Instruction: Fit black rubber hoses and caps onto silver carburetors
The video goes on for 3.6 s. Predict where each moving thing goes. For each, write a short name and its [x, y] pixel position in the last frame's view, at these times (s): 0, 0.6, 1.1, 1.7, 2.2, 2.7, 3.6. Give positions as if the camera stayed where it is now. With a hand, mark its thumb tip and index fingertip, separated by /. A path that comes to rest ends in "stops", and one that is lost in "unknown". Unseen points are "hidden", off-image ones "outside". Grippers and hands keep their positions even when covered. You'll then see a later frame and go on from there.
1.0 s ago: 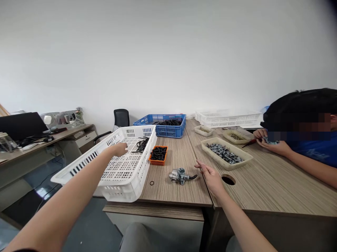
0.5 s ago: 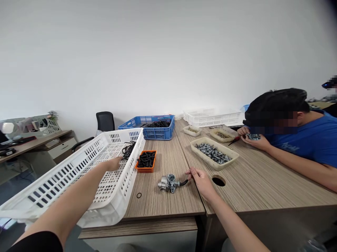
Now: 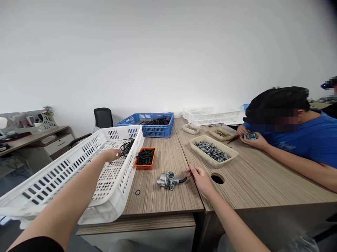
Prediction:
black rubber hose: hidden [105, 125] [128, 187] outside outside outside outside
right hand: [190, 165]/[186, 171] [191, 164]/[187, 171] [192, 166]/[188, 171] [196, 173]/[190, 167] outside outside outside

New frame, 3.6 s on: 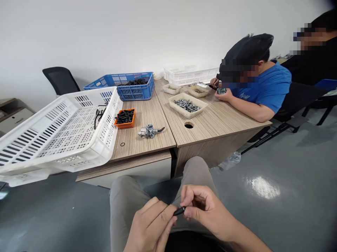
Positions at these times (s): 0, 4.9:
left hand: [171, 216]/[180, 216] [152, 135]/[140, 124]

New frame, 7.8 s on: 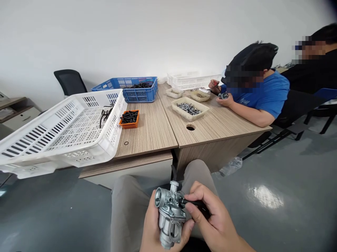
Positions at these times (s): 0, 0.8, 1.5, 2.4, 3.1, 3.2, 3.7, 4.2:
black rubber hose: [203, 207] [202, 213] [200, 209] [205, 207] [207, 214] [207, 214] [211, 226] [214, 226]
silver carburetor: [170, 212] [155, 212] [162, 210] hidden [173, 223] [173, 223] [173, 225] [177, 231]
left hand: [186, 224]/[171, 197] [156, 228]/[165, 201] [168, 226]/[179, 220] unknown
right hand: [190, 201]/[189, 204] [190, 213]/[192, 214] [185, 209]/[186, 210] [190, 205]/[192, 208] [191, 213]/[193, 218] [192, 214]/[193, 219] [194, 216]/[195, 225] [197, 223]/[196, 234]

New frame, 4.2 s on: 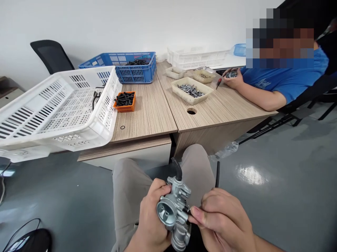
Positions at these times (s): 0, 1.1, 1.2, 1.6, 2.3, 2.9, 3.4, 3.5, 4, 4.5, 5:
black rubber hose: [215, 210] [199, 219] [195, 219] [200, 214] [187, 205] [178, 200] [169, 194] [165, 193] [164, 190] [170, 210] [170, 210]
silver carburetor: [175, 212] [165, 199] [164, 199] [155, 204] [176, 240] [184, 233] [165, 205] [161, 199] [160, 197] [170, 227] [169, 224]
left hand: [171, 202]/[171, 190] [166, 220]/[160, 181] [161, 218]/[159, 182] [154, 219]/[159, 192] outside/[185, 226] outside/[187, 201] [180, 216]/[167, 199] [172, 202]/[161, 197] [162, 189]/[154, 179] [167, 214]/[170, 210] [166, 213]/[168, 210]
right hand: [196, 206]/[195, 217] [176, 211]/[175, 216] [175, 220]/[174, 215] [202, 221]/[200, 214] [181, 209]/[185, 195] [172, 214]/[175, 206] [171, 201]/[174, 210] [175, 201]/[171, 205] [181, 201]/[170, 198] [180, 219]/[173, 225] [180, 221]/[174, 222]

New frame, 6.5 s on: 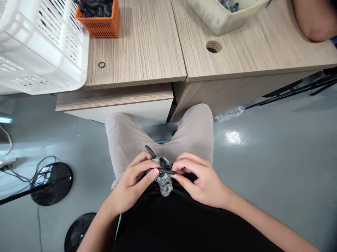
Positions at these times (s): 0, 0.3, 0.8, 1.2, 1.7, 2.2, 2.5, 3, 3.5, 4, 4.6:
black rubber hose: [166, 171] [165, 168] [168, 167] [171, 171] [173, 163] [177, 159] [175, 165] [174, 172] [172, 173] [176, 168] [185, 168]
silver carburetor: [164, 178] [164, 178] [166, 173] [169, 170] [171, 168] [173, 167] [173, 170] [173, 171] [176, 170] [178, 168] [179, 170]
left hand: [157, 170]/[165, 172] [159, 168]/[164, 172] [168, 177]/[167, 168] [176, 182]/[174, 166] [177, 172]/[175, 159] [178, 165]/[177, 161] [180, 172]/[175, 166] [176, 179]/[174, 173] [178, 181]/[174, 160] [181, 178]/[181, 157] [179, 178]/[191, 156]
right hand: [176, 174]/[174, 175] [172, 172]/[171, 171] [174, 168]/[176, 173] [183, 174]/[179, 176] [182, 168]/[179, 168] [184, 160]/[187, 165] [184, 164]/[182, 167] [182, 176]/[188, 172] [182, 170]/[185, 167] [185, 168]/[189, 173] [192, 169]/[193, 173]

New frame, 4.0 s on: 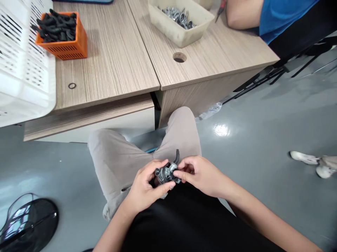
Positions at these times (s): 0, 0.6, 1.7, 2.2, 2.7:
black rubber hose: [165, 176] [175, 173] [165, 165] [164, 169] [166, 171]
left hand: [171, 185]/[168, 163] [170, 185]/[178, 160] [163, 166]/[170, 155] [159, 169]/[164, 162] [159, 170]/[163, 165]
right hand: [173, 174]/[178, 177] [181, 173]/[183, 176] [173, 165]/[183, 174] [175, 169]/[184, 178] [180, 170]/[188, 180]

